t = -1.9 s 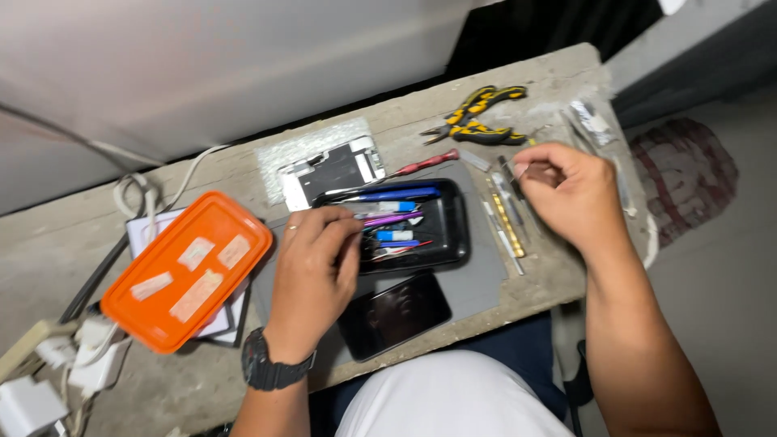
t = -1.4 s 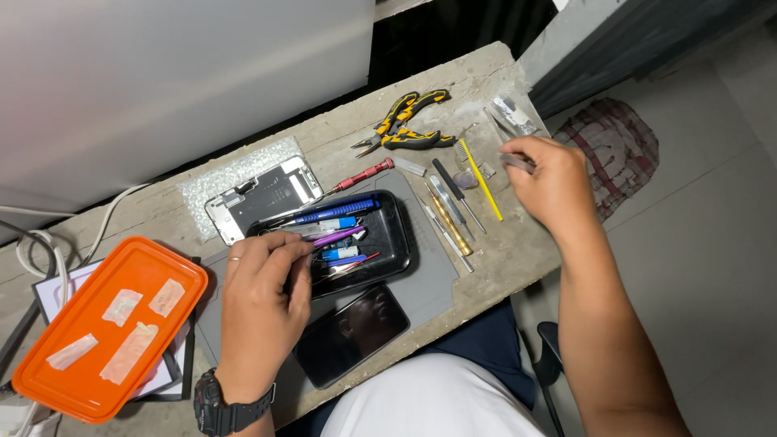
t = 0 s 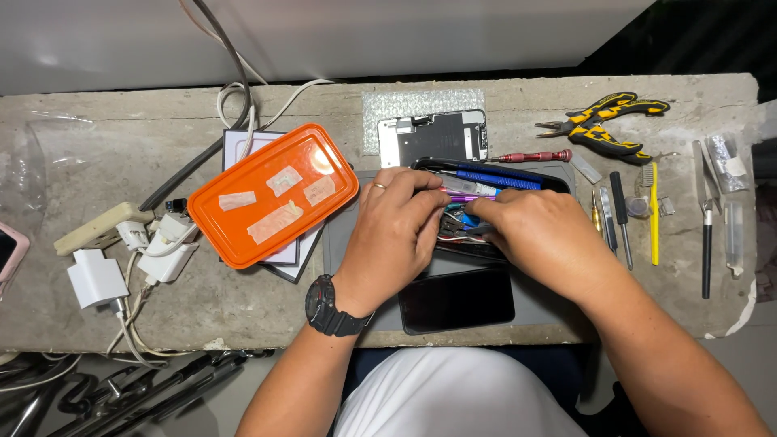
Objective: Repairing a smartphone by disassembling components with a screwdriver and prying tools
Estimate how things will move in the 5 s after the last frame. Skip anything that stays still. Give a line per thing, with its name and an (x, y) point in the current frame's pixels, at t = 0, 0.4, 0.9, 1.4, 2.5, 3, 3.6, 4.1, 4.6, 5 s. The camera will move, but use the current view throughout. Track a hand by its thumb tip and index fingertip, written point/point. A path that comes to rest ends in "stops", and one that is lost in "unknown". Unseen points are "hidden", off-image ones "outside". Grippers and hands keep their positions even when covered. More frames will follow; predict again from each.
metal tweezers: hidden (508, 229) (521, 222) (541, 216) (519, 213) (551, 187) (529, 219) (525, 220) stops
small tube with blue cap: (467, 220) (485, 220) (491, 211) (505, 202) (483, 199) hidden hidden hidden hidden hidden
purple screwdriver: (469, 197) (466, 201) (478, 202) (478, 202) hidden (493, 203) (491, 204) (484, 204) stops
left hand: (438, 209)/(445, 203) (437, 209)/(445, 203) (456, 218)/(475, 176) (457, 216)/(461, 208) (458, 219)/(476, 171) (447, 213)/(468, 196) (436, 217)/(460, 210) (448, 217)/(445, 225) (446, 218)/(443, 226) (449, 218)/(452, 222)
right hand: (493, 236)/(476, 214) (510, 238)/(494, 210) (514, 226)/(497, 210) (522, 219)/(509, 201) (515, 219)/(497, 203) (553, 196)/(534, 188) (535, 218)/(535, 217) stops

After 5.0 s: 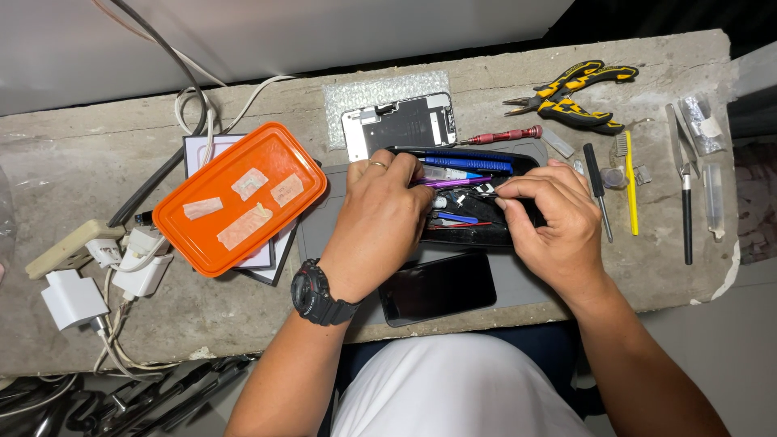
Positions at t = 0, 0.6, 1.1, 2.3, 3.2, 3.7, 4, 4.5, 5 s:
right hand: (503, 194)/(503, 195) (503, 194)/(503, 195) (503, 194)/(503, 195) (502, 193)/(502, 194) (538, 221)/(482, 198) (502, 213)/(470, 196) (504, 214)/(481, 198) (492, 212)/(468, 196) (506, 215)/(477, 202)

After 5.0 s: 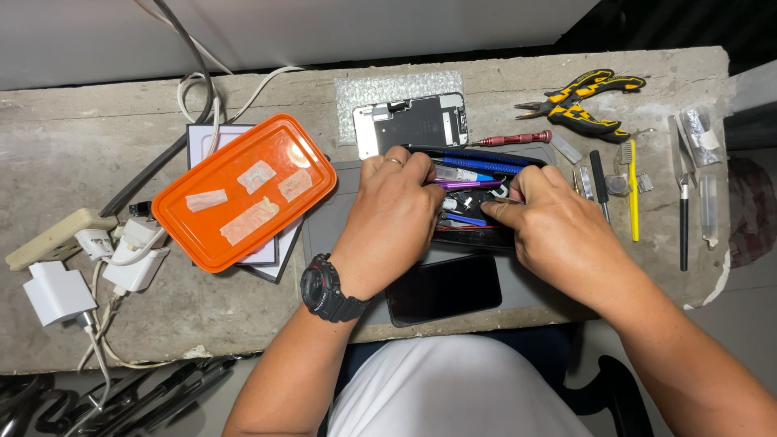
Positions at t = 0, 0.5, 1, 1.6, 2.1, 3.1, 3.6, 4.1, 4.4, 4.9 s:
metal tweezers: (510, 202) (506, 199) (535, 205) (576, 213) (550, 222) (513, 238) (465, 227) (457, 236) (499, 230) hidden
left hand: (430, 200)/(421, 215) (431, 201)/(423, 213) (433, 201)/(432, 211) (433, 203)/(434, 205) (469, 191)/(475, 186) (440, 182)/(447, 179) (366, 250)/(364, 252) (356, 237)/(365, 230) (346, 235)/(351, 224) (391, 214)/(388, 203)
right hand: (512, 219)/(483, 205) (507, 220)/(480, 200) (526, 197)/(490, 198) (554, 180)/(535, 172) (528, 189)/(509, 182) (488, 199)/(454, 184) (464, 233)/(450, 222) (461, 239)/(445, 227) (483, 235)/(464, 204) (532, 201)/(548, 160)

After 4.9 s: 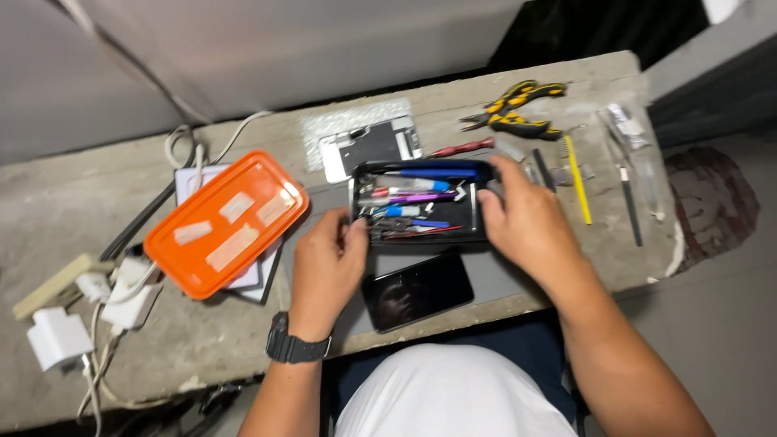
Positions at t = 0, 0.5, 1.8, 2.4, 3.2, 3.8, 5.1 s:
black plastic tool tray: (422, 202) (432, 219) (481, 239) (496, 238) (521, 236) (564, 234) (563, 233)
gold screwdriver and thin metal tools bunch: (527, 195) (527, 195) (552, 186) (560, 196) (568, 213) (574, 228) (551, 228)
left hand: (359, 225)/(358, 217) (349, 222)/(360, 218) (404, 219)/(407, 213) (421, 215)/(425, 208) (458, 208)/(455, 208) (518, 173)/(509, 161) (458, 142)/(464, 151)
right hand: (485, 198)/(494, 162) (593, 176)/(577, 161) (553, 207)/(562, 183) (565, 213)/(574, 203) (554, 226)/(550, 219) (553, 215)/(548, 216) (599, 209)/(582, 180)

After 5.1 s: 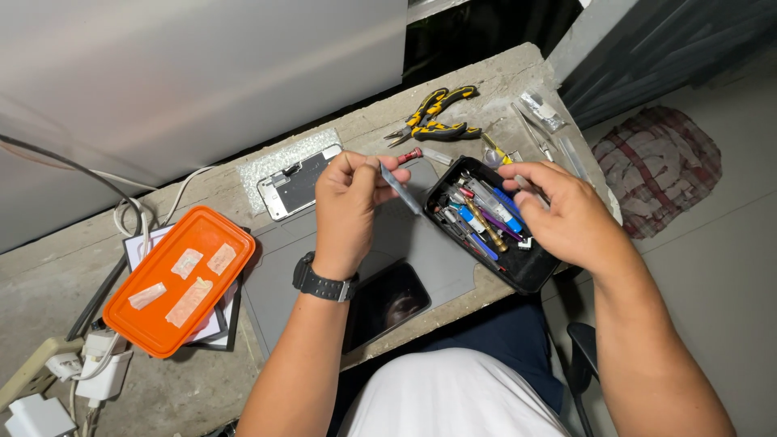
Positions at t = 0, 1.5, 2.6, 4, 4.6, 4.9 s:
black plastic tool tray: (495, 225) (495, 225) (495, 225) (495, 225) (483, 242) (492, 235)
black-handled screwdriver: hidden hidden hidden (483, 158) (485, 155) (516, 145)
yellow brush: (498, 152) (498, 152) (498, 152) (498, 152) (518, 127) (527, 127)
black-handled craft knife: hidden (561, 158) (530, 197) hidden hidden hidden
clear plastic blade cap: (437, 157) hidden (479, 182) hidden hidden hidden
flat gray metal pry tool: (399, 188) hidden (460, 171) (432, 195) (416, 204) (428, 191)
left hand: (374, 163)/(381, 170) (435, 152)/(441, 156) (479, 183)/(479, 173) (439, 201)/(434, 186) (419, 211)/(422, 198) (428, 198)/(435, 187)
right hand: (520, 197)/(500, 174) (565, 198)/(555, 185) (519, 206)/(507, 194) (507, 167)/(495, 160) (497, 177)/(498, 164) (525, 164)/(528, 153)

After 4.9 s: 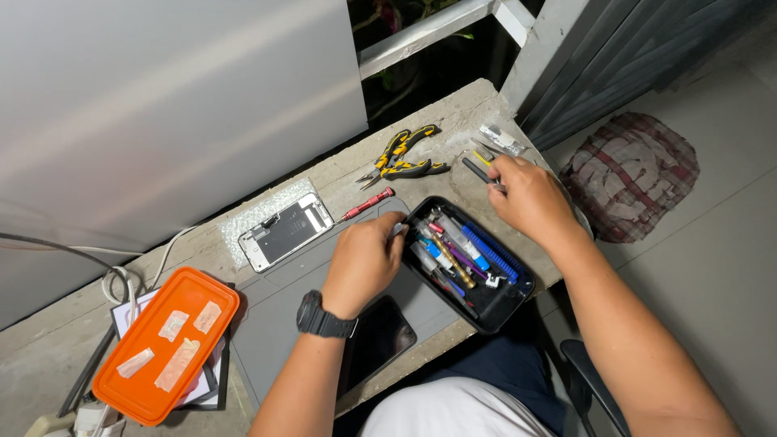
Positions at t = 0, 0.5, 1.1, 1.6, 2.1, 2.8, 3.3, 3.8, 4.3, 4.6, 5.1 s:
black plastic tool tray: (466, 263) (490, 216) stops
metal tweezers: hidden hidden (509, 204) (513, 204) (492, 183) (258, 358) (326, 293) (311, 316) (306, 300) (305, 300) (309, 295)
flat gray metal pry tool: (398, 228) (429, 176) (354, 218) (338, 235) (304, 279) hidden hidden hidden hidden hidden hidden
left hand: (399, 236)/(405, 224) (430, 184)/(432, 181) (370, 223)/(375, 208) (351, 240)/(354, 223) (300, 258)/(317, 245) (244, 360)/(247, 346) (294, 402)/(277, 376) (292, 384)/(272, 357) (273, 361)/(269, 349) stops
right hand: (492, 190)/(493, 180) (513, 205)/(510, 189) (524, 175)/(505, 174) (529, 167)/(510, 164) (510, 177)/(519, 175) (304, 353)/(282, 332) (320, 316)/(315, 306) (296, 336)/(296, 325) (294, 321)/(295, 309) (292, 320)/(293, 307) (298, 314)/(298, 300)

